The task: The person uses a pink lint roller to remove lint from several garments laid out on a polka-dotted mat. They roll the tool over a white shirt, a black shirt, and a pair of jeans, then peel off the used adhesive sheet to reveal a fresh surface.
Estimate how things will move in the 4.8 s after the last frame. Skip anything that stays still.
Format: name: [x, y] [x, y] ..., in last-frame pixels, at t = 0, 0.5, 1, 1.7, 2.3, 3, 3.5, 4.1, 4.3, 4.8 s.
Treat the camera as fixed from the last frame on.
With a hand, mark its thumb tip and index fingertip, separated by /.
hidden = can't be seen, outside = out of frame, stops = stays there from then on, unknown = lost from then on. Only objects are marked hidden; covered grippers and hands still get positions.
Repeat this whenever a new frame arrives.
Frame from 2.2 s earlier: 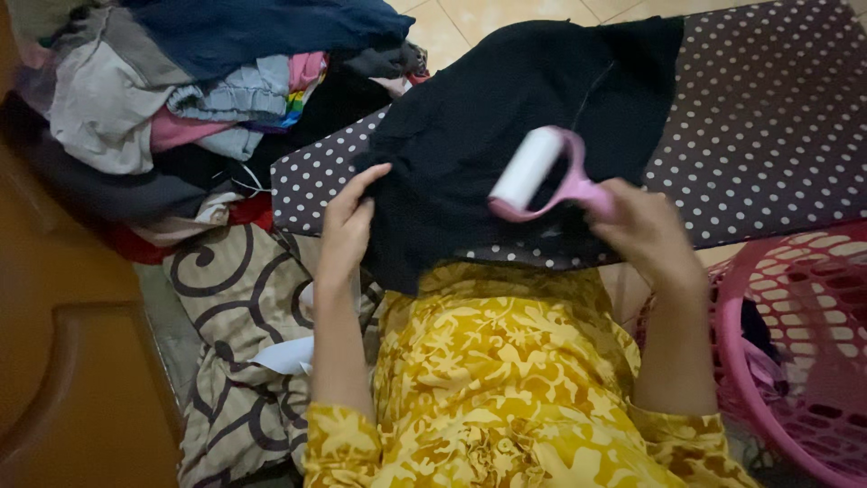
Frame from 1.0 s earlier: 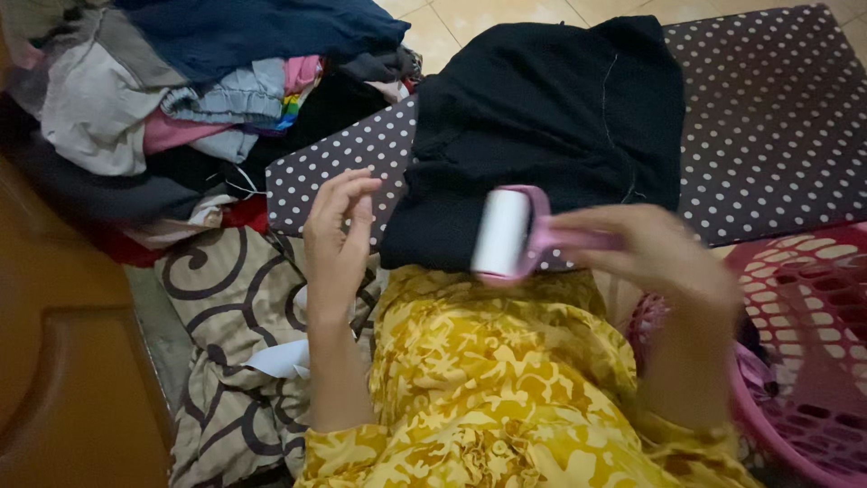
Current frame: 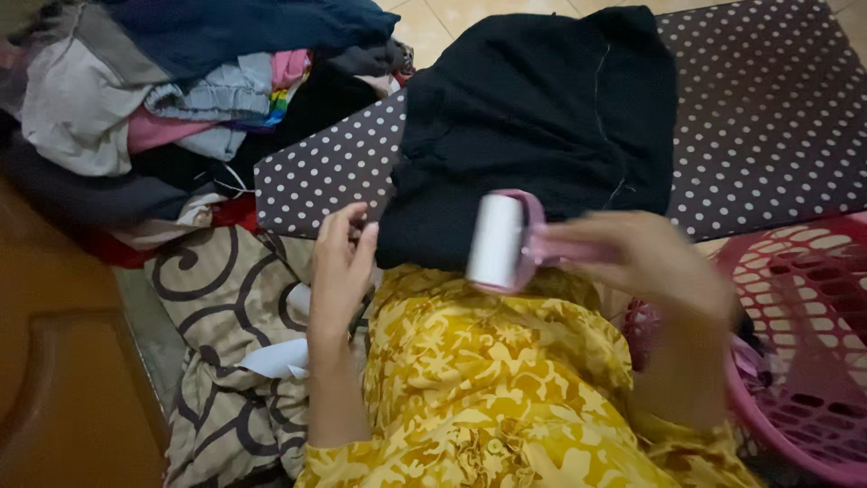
pink lint roller: [512, 243] [546, 248] [447, 223] [536, 250] [429, 256] [477, 249] [424, 243] [594, 202] [572, 209] [407, 210]
black shirt: [531, 142] [531, 142] [537, 140] [529, 140] [537, 138] [522, 141] [538, 147] [500, 170] [481, 172] [488, 167]
left hand: [372, 224]/[364, 203] [377, 233]/[375, 222] [374, 244]/[364, 244] [361, 227]/[345, 215] [341, 226]/[337, 221] [359, 236]/[353, 229] [357, 237]/[356, 227] [334, 316]/[360, 309] [323, 337]/[317, 344] [362, 297]/[355, 307]
right hand: [564, 273]/[534, 235] [598, 273]/[577, 233] [492, 254]/[469, 215] [602, 280]/[583, 239] [478, 278]/[441, 250] [532, 273]/[499, 243] [472, 262]/[442, 230] [656, 239]/[645, 190] [629, 241]/[619, 198] [449, 229]/[421, 195]

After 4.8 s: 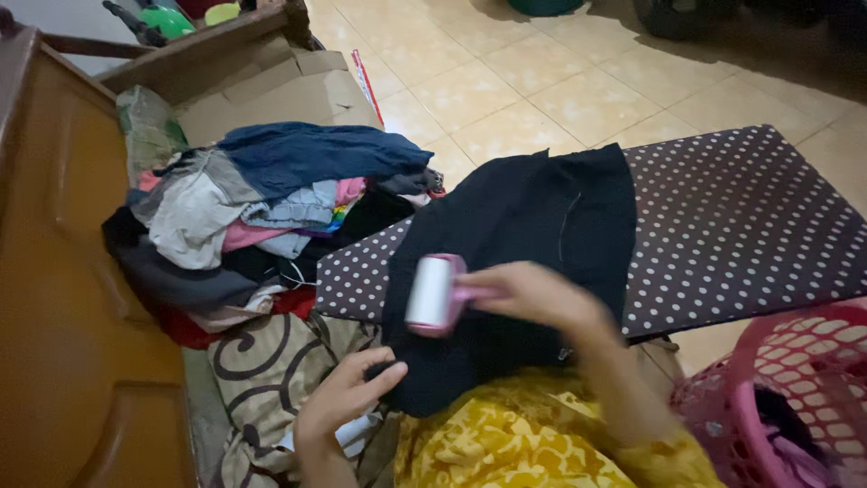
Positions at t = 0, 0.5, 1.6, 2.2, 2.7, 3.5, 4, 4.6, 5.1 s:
pink lint roller: [442, 293] [498, 278] [500, 249] [678, 273] [626, 285] [640, 301] [552, 234] [572, 192] [635, 301]
black shirt: [508, 260] [510, 278] [503, 275] [494, 276] [526, 288] stops
left hand: [400, 369]/[393, 380] [409, 314]/[388, 296] [412, 329]/[404, 319] [586, 342]/[587, 331] [629, 423]/[622, 421] [507, 272]/[507, 265] [462, 260]/[440, 237] [461, 259]/[441, 235] [501, 279]/[497, 274]
right hand: [476, 310]/[453, 282] [535, 297]/[523, 274] [525, 270]/[515, 239] [721, 314]/[725, 276] [668, 327]/[668, 292] [669, 322]/[668, 295] [580, 264]/[578, 239] [583, 222]/[592, 196] [685, 358]/[668, 307]

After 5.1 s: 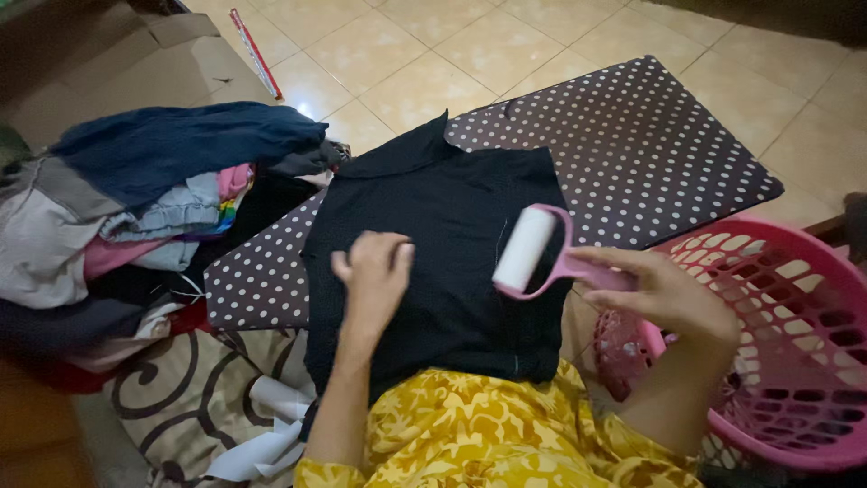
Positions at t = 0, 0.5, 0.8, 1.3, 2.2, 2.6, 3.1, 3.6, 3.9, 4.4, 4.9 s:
pink lint roller: [536, 253] [497, 272] [511, 287] [363, 262] [449, 244] [684, 186] outside [764, 173] [566, 162] [401, 123] [416, 133]
black shirt: [433, 264] [433, 264] [433, 264] [433, 264] [427, 256] [511, 255] [777, 246] [729, 335] stops
navy, gray and white shirt: [133, 169] [133, 169] [133, 169] [133, 169] [133, 169] [133, 169] [133, 169] [133, 169] [133, 169] [133, 169] [164, 140]
left hand: [407, 252]/[404, 247] [478, 273]/[476, 257] [378, 252]/[375, 242] [282, 265]/[277, 255] [353, 293]/[334, 264] [517, 231]/[516, 227] outside [589, 227]/[592, 215] [430, 194]/[432, 187] [218, 189]/[193, 184] [179, 142]/[158, 124]
right hand: [586, 302]/[568, 254] [559, 323]/[543, 276] [569, 319]/[548, 281] [402, 279]/[392, 249] [490, 261]/[479, 232] [714, 255]/[726, 236] outside [760, 248]/[784, 231] [594, 218]/[601, 198] [438, 155]/[434, 144] [449, 163]/[445, 156]

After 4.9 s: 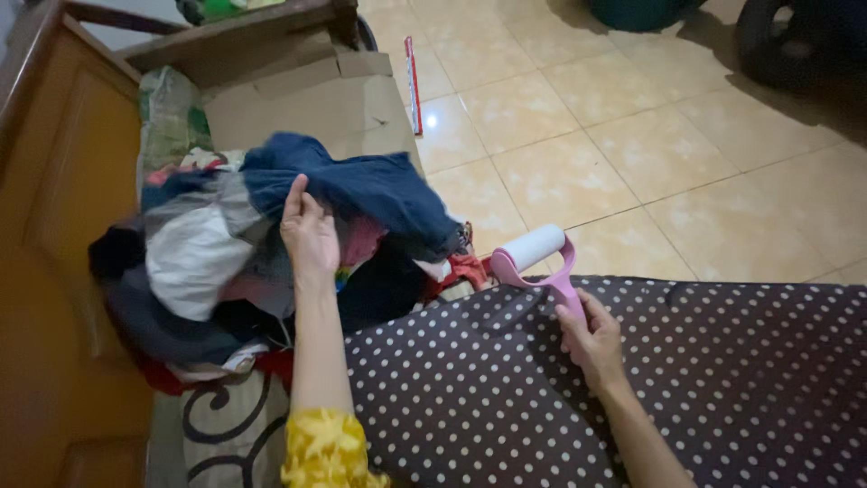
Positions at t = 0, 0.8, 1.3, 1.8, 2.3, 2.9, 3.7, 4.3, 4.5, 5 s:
pink lint roller: [536, 259] [593, 256] [643, 250] [763, 211] outside outside outside [816, 361] outside outside
navy, gray and white shirt: [298, 206] [496, 340] [521, 369] [536, 344] [634, 340] [619, 443] [635, 389] [514, 356] [547, 295] [557, 377]
left hand: [312, 196]/[302, 177] [587, 454]/[608, 436] [433, 317]/[410, 279] [423, 259]/[425, 247] [385, 309]/[382, 301] [345, 259]/[358, 258] outside/[562, 463] [356, 316]/[366, 299] [355, 225]/[355, 216] [323, 431]/[315, 393]
right hand: [562, 309]/[560, 293] [589, 321]/[585, 307] [609, 302]/[617, 274] [686, 256]/[700, 267] outside outside [826, 461]/[849, 460] [746, 390]/[767, 376] [854, 327]/outside outside

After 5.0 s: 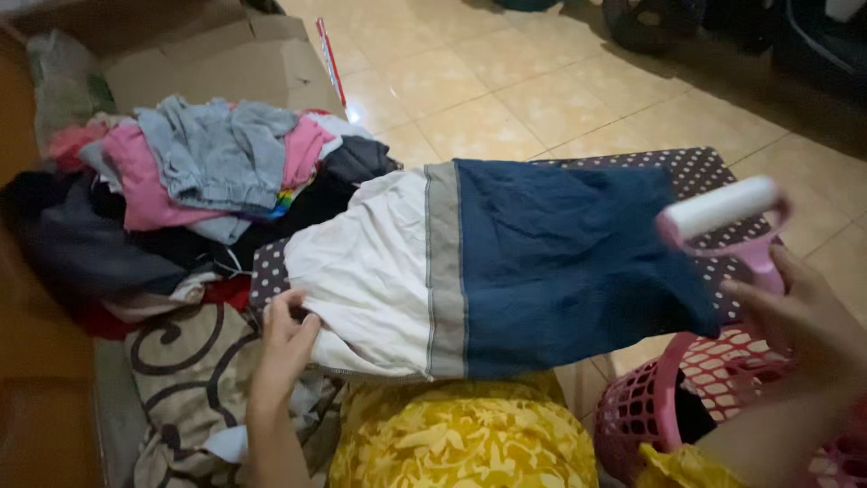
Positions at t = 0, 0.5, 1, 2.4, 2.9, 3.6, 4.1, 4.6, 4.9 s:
pink lint roller: [727, 221] [403, 304] [559, 288] [591, 288] [493, 190] [513, 194] [566, 255] [598, 273] [614, 247]
left hand: [315, 314]/[302, 289] [289, 332]/[282, 322] [302, 311]/[297, 305] [499, 311]/[504, 304] [475, 297]/[467, 290] [473, 305]/[464, 300] [448, 258]/[424, 227] [454, 266]/[428, 233] [488, 272]/[468, 239]
right hand: [724, 285]/[733, 261] [443, 301]/[429, 282] [592, 290]/[588, 274] [623, 304]/[624, 286] [499, 204]/[513, 181] [526, 212]/[537, 191] [591, 271]/[595, 252] [625, 287]/[627, 265] [631, 262]/[629, 247]

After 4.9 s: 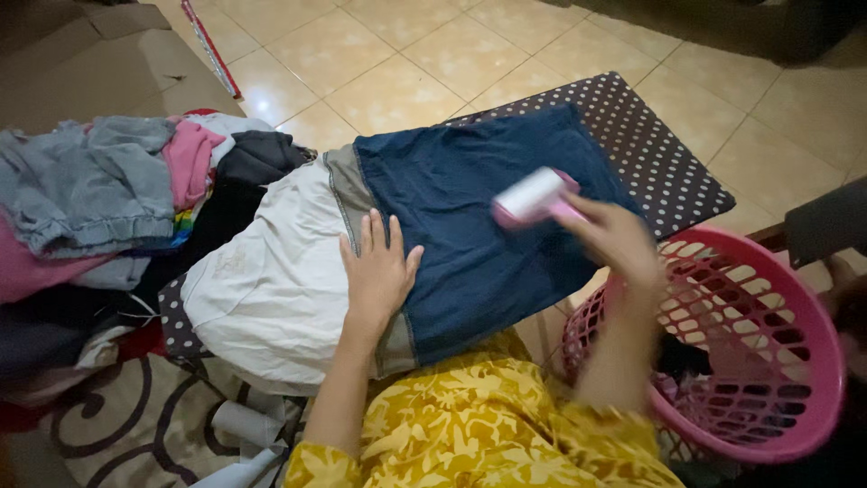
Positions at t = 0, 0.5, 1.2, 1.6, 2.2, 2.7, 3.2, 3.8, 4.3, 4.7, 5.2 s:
pink lint roller: [538, 198] [558, 220] [508, 179] [503, 245] [429, 299] [428, 298] [425, 300] [421, 324] stops
left hand: [419, 248]/[391, 217] [417, 256]/[392, 223] [397, 274]/[395, 260] [411, 278]/[409, 265] [400, 282]/[425, 266] [406, 287]/[412, 266] [415, 286]/[398, 256] [402, 298]/[396, 280] stops
right hand: [555, 211]/[552, 194] [579, 237]/[581, 209] [530, 200]/[532, 176] [550, 285]/[544, 244] [446, 314]/[439, 287] [446, 301]/[457, 304] [442, 306]/[459, 307] [438, 319]/[441, 311] stops

